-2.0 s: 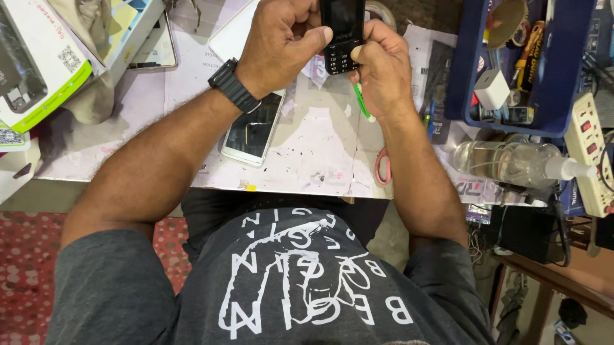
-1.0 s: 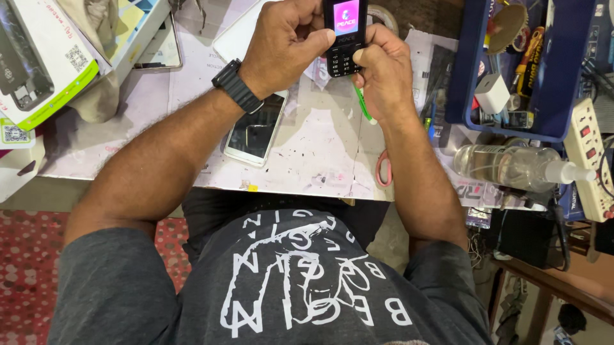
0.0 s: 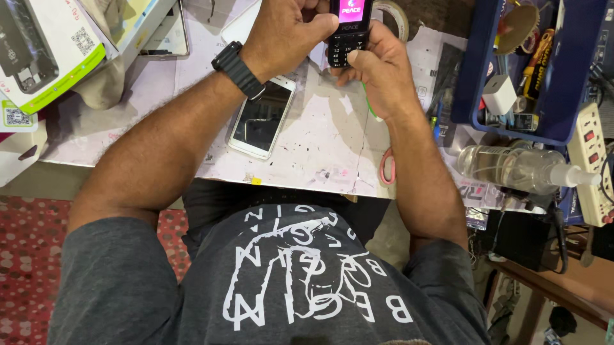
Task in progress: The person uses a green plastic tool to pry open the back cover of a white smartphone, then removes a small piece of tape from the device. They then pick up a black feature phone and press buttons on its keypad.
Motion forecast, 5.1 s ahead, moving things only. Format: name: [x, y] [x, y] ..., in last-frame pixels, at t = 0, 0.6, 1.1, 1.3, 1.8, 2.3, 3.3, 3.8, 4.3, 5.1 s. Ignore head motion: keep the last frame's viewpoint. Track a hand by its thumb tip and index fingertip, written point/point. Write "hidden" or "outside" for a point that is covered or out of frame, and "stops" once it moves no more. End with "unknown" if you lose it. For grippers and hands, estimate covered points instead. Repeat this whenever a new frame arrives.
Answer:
black feature phone: [350, 25] [337, 31] [337, 29] [337, 29] [358, 21] [356, 25] [352, 28] [353, 29] [353, 29] [347, 31]
left hand: [333, 19]/[319, 28] outside/[343, 9] outside/[341, 2] [338, 3]/outside [341, 24]/[328, 21] [341, 26]/[328, 21] [338, 27]/[328, 19] [339, 27]/[329, 18] [340, 30]/[333, 20] [337, 30]/[325, 24]
right hand: [353, 56]/[343, 35] [346, 50]/[367, 35] [340, 54]/[380, 22] [340, 54]/[381, 14] [362, 47]/[349, 30] [366, 47]/[349, 29] [368, 54]/[343, 29] [368, 54]/[343, 30] [368, 51]/[345, 32] [374, 37]/[384, 37]

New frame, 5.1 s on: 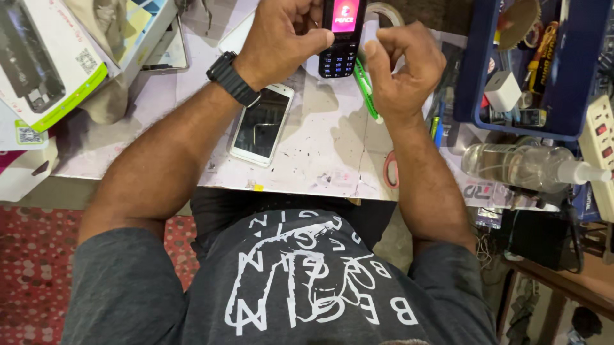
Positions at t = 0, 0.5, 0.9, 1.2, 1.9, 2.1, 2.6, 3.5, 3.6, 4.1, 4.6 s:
black feature phone: [342, 35] [341, 34] [342, 34] [342, 34] [343, 33] [342, 33] [344, 37] outside outside outside [356, 96]
left hand: [332, 35]/[319, 30] [331, 34]/[322, 24] [331, 34]/[322, 26] [332, 34]/[322, 25] [331, 33]/[326, 25] [330, 34]/[330, 24] [329, 41]/[340, 19] outside outside outside [357, 93]/[361, 80]
right hand: [368, 41]/[378, 40] [371, 36]/[378, 41] [371, 37]/[378, 42] [370, 36]/[378, 42] [370, 38]/[377, 43] [368, 38]/[376, 43] [368, 40]/[374, 45] [360, 92]/[393, 74] [368, 173]/[399, 120] [585, 170]/[537, 89] [607, 76]/[552, 20]

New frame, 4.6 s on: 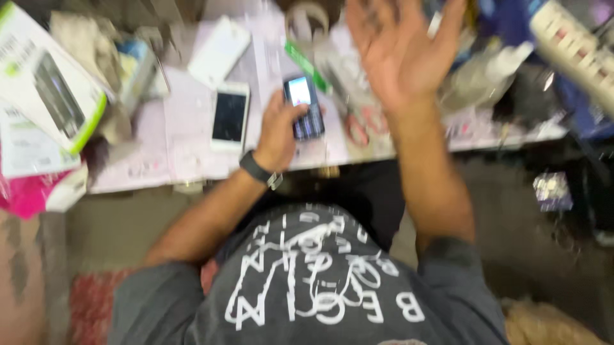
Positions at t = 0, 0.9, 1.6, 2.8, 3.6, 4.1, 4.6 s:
black feature phone: [303, 106] [305, 107] [310, 119] [311, 116] [284, 45] hidden hidden
left hand: [301, 104]/[303, 94] [287, 100]/[297, 87] [303, 120]/[303, 96] [316, 130]/[301, 100] [287, 64]/[275, 45] [227, 63]/[226, 60] [248, 58]/[244, 53]
right hand: [463, 7]/outside [382, 66]/[326, 73] [414, 74]/[351, 70] [436, 278]/[329, 254] [465, 302]/[386, 256] [519, 332]/[467, 259] [529, 323]/[493, 246]

